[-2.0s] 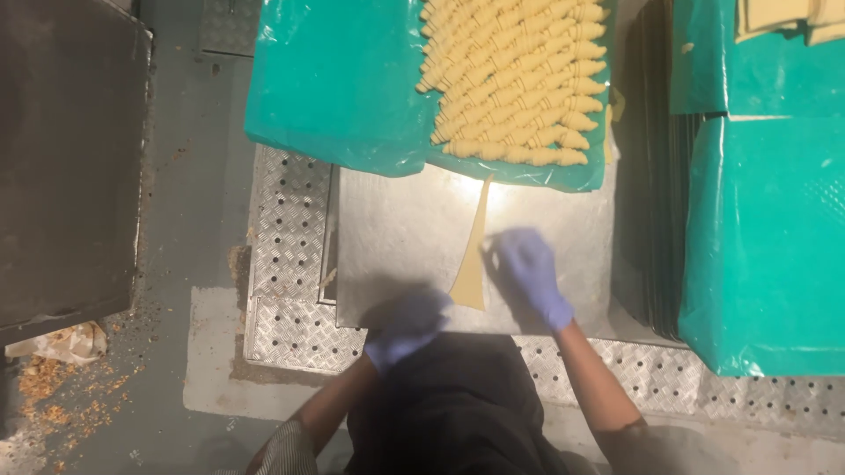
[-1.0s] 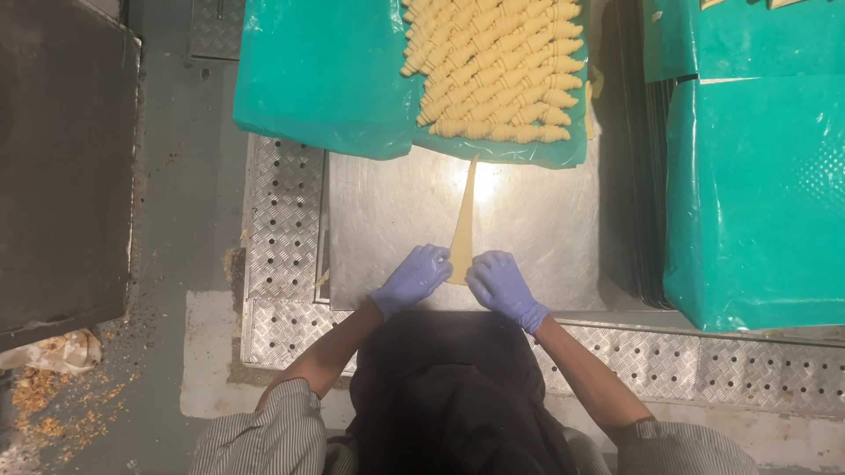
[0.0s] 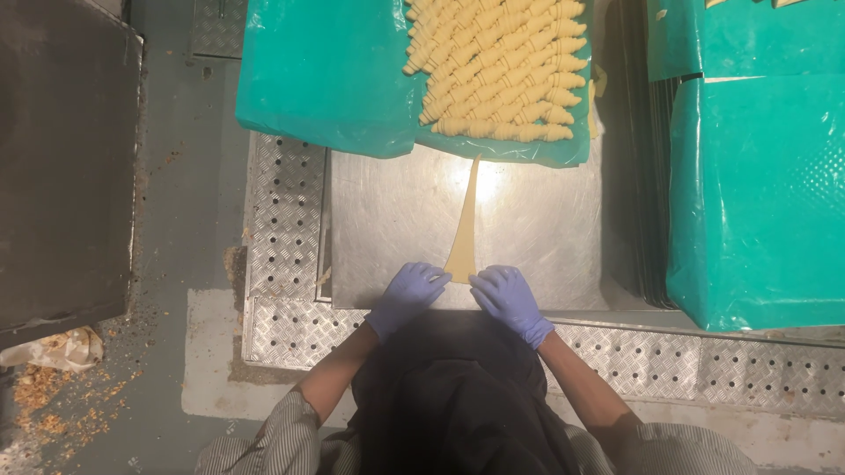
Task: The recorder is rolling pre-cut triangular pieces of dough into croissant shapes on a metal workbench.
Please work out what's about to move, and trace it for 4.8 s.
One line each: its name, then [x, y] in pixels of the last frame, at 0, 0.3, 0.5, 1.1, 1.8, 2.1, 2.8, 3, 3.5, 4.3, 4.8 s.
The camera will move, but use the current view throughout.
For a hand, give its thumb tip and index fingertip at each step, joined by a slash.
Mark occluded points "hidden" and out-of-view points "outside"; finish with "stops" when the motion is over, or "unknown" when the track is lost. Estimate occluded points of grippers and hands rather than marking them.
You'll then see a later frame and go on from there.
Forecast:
left hand: [436, 288]/[448, 273] [447, 290]/[451, 273] [455, 289]/[453, 277] [457, 280]/[457, 264] [448, 286]/[448, 284] [453, 288]/[452, 278] [450, 283]/[458, 273] [456, 286]/[456, 269] [455, 280]/[448, 269] [458, 271]/[456, 257] [461, 262]/[460, 248]
right hand: [475, 292]/[472, 277] [468, 290]/[472, 276] [463, 288]/[474, 279] [465, 281]/[472, 267] [466, 288]/[467, 281] [465, 289]/[467, 281] [463, 287]/[467, 277] [464, 285]/[465, 277] [462, 283]/[464, 269] [464, 270]/[465, 255] [467, 263]/[468, 248]

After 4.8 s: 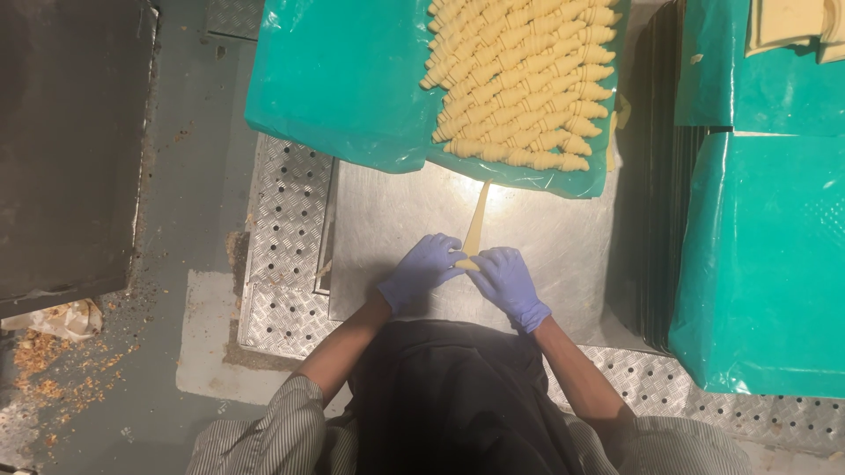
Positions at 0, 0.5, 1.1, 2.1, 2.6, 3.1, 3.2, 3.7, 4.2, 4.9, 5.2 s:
dough triangle rolled into a croissant: [470, 256] [476, 248] [500, 259] [525, 273] [521, 275] [525, 273] [520, 269] [523, 270] [521, 268] stops
left hand: [464, 272]/[464, 258] [471, 263]/[478, 242] [492, 271]/[503, 255] [512, 285]/[527, 261] [515, 285]/[527, 255] [514, 282]/[527, 259] [513, 281]/[527, 257] [512, 280]/[524, 256] [517, 284]/[530, 257] [514, 281]/[525, 261] [515, 282]/[525, 266]
right hand: [470, 274]/[472, 259] [475, 265]/[483, 243] [501, 271]/[502, 224] [533, 287]/[540, 231] [533, 286]/[540, 233] [535, 283]/[542, 233] [530, 285]/[537, 233] [538, 281]/[547, 230] [529, 283]/[538, 232] stops

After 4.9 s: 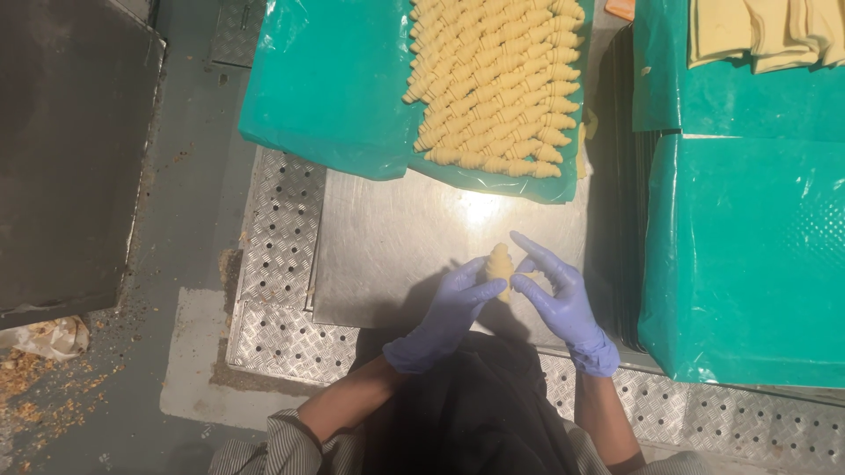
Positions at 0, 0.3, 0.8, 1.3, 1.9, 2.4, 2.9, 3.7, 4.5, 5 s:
dough triangle rolled into a croissant: [499, 269] [499, 272] [508, 273] [489, 242] [418, 107] [404, 99] stops
dough triangle rolled into a croissant: hidden hidden hidden hidden hidden outside outside outside [551, 270] [516, 274]
flat dough triangle: hidden hidden hidden hidden hidden outside outside outside [547, 259] [525, 261]
left hand: [499, 284]/[509, 266] [500, 285]/[510, 271] [499, 284]/[513, 264] [481, 257]/[492, 243] [422, 123]/[416, 102] [401, 123]/[386, 98] [436, 254]/[434, 242] [497, 258]/[498, 249] [543, 295]/[554, 264] [506, 288]/[525, 269]
right hand: [512, 284]/[516, 236] [513, 281]/[516, 237] [524, 270]/[523, 235] [522, 246]/[532, 211] [538, 240]/[547, 213] [599, 259]/[608, 259] outside outside [550, 304]/[588, 261] [525, 300]/[546, 270]

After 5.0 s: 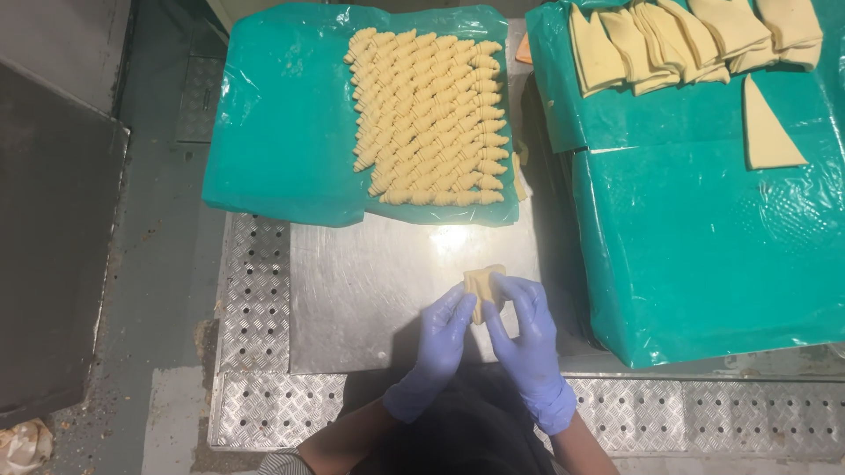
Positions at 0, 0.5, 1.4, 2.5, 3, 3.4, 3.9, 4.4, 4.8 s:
dough triangle rolled into a croissant: [478, 286] [533, 269] [493, 287] [429, 322] [430, 317] [426, 309] [431, 290] [432, 288] [434, 302]
flat dough triangle: [490, 281] [620, 304] [687, 203] stops
left hand: [472, 300]/[486, 283] [509, 255]/[536, 253] [468, 349]/[477, 323] [439, 340]/[437, 328] [456, 373]/[444, 347] [456, 369]/[443, 331] [457, 369]/[446, 328] [458, 371]/[447, 326] [412, 350]/[415, 327]
right hand: [487, 305]/[498, 277] [668, 323]/[688, 291] [495, 304]/[494, 277] [427, 297]/[415, 301] [428, 295]/[417, 301] [421, 283]/[412, 287] [428, 220]/[418, 226] [428, 198]/[420, 202] [449, 340]/[447, 315]

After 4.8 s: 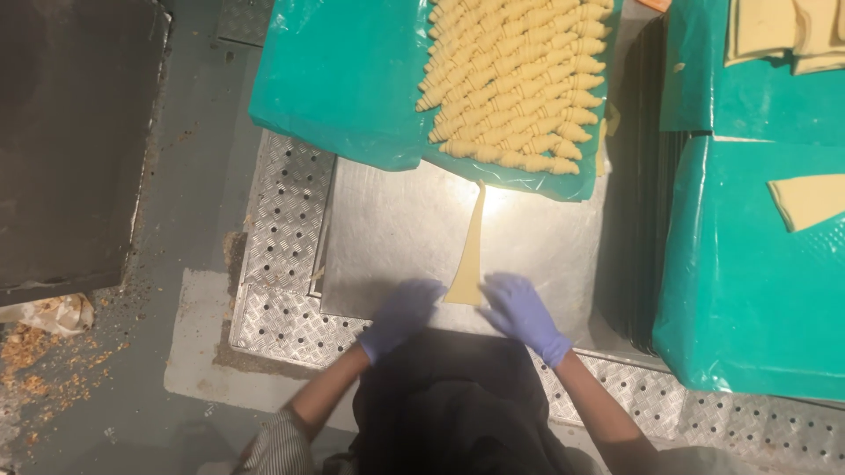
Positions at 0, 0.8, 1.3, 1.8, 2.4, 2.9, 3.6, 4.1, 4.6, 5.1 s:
left hand: [436, 311]/[442, 288] [451, 303]/[453, 301] [452, 301]/[456, 281] [455, 321]/[444, 310] [458, 303]/[459, 286] [452, 309]/[447, 302] [456, 304]/[455, 294] [458, 299]/[458, 290] [463, 291]/[464, 278] [462, 285]/[464, 269]
right hand: [479, 311]/[482, 284] [476, 308]/[476, 298] [475, 308]/[475, 298] [468, 322]/[475, 307] [463, 306]/[473, 292] [470, 309]/[473, 302] [471, 306]/[469, 297] [467, 302]/[468, 292] [467, 294]/[470, 281] [469, 286]/[471, 270]

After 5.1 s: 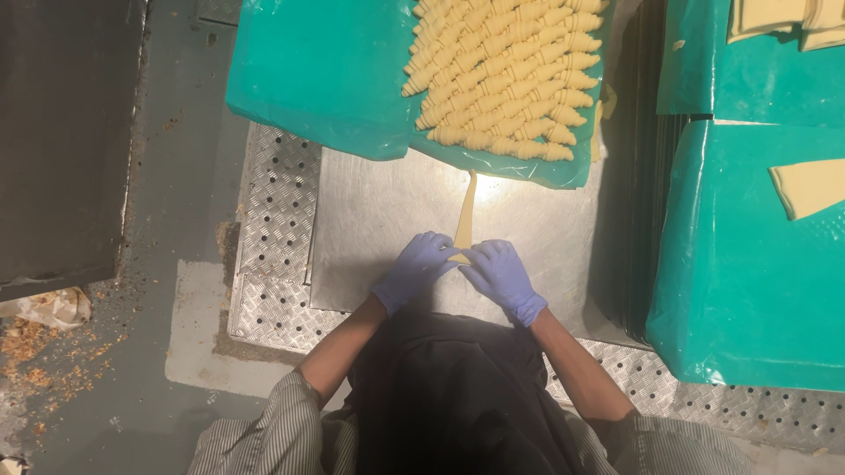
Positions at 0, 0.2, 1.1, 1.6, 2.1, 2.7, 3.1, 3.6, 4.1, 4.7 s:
dough triangle rolled into a croissant: [462, 248] [462, 246] [470, 232] [493, 240] [501, 247] [504, 249] [506, 245] [506, 244] [504, 246] [513, 244]
left hand: [455, 267]/[458, 252] [457, 264]/[460, 248] [460, 232]/[473, 225] [481, 249]/[497, 232] [491, 255]/[505, 236] [496, 255]/[512, 237] [494, 254]/[509, 234] [504, 259]/[521, 240] [501, 258]/[514, 235] [499, 253]/[515, 232]
right hand: [463, 269]/[465, 252] [465, 264]/[465, 248] [472, 243]/[471, 210] [500, 250]/[500, 206] [508, 257]/[511, 206] [516, 258]/[519, 209] [518, 257]/[522, 210] [516, 258]/[519, 210] [517, 257]/[520, 210] [526, 243]/[534, 196]

